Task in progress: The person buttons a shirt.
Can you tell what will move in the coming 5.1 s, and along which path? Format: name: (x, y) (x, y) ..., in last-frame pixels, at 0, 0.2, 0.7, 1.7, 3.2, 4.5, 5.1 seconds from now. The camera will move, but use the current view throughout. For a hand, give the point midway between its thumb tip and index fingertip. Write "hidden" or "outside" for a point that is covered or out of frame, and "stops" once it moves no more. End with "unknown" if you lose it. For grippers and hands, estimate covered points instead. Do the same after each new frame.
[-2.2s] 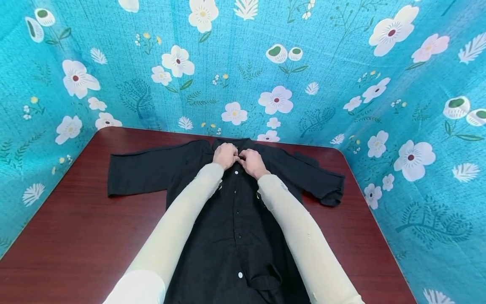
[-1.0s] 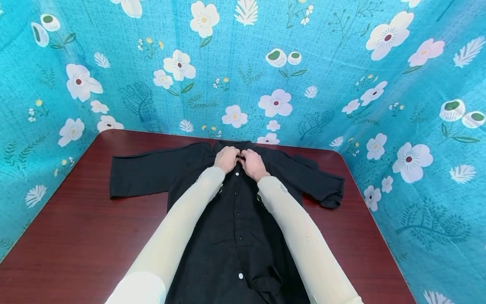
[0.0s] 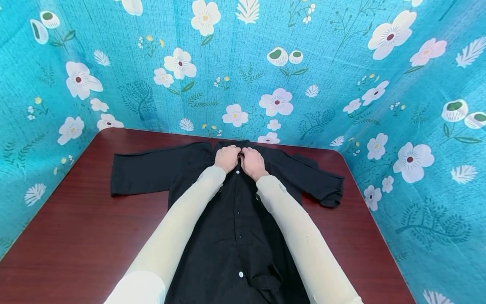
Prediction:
left hand: (242, 155) (241, 156) (243, 156) (241, 173) stops
right hand: (245, 155) (244, 157) (245, 158) (248, 173) (247, 174) (242, 175) (242, 176)

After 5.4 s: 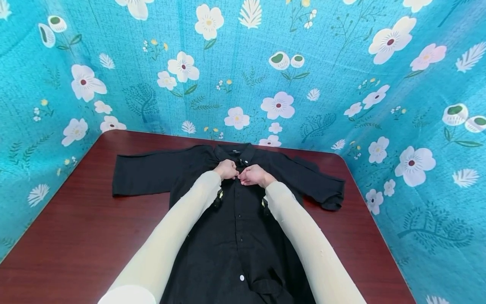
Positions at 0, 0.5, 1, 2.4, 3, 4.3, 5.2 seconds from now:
left hand: (240, 173) (239, 174) (239, 175) (236, 197) (239, 200) (243, 197) (241, 195)
right hand: (243, 178) (243, 177) (243, 178) (248, 195) (245, 199) (249, 196) (245, 194)

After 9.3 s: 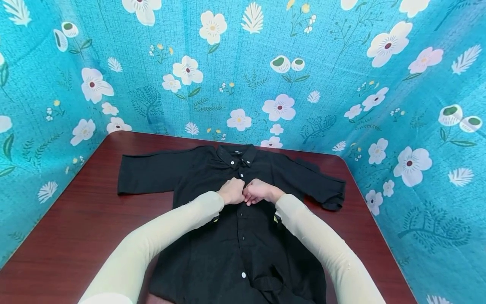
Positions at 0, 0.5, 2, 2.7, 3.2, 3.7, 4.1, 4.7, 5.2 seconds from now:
left hand: (246, 195) (245, 194) (243, 195) (243, 194) (241, 195) (241, 194) (242, 196) (242, 198) (241, 204)

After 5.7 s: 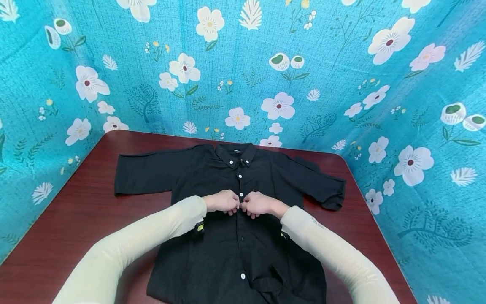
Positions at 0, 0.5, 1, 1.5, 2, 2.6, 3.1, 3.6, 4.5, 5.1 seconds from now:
left hand: (241, 209) (242, 211) (243, 218) stops
right hand: (247, 210) (247, 212) (249, 215) (250, 219) (249, 219) (252, 219) (249, 219) stops

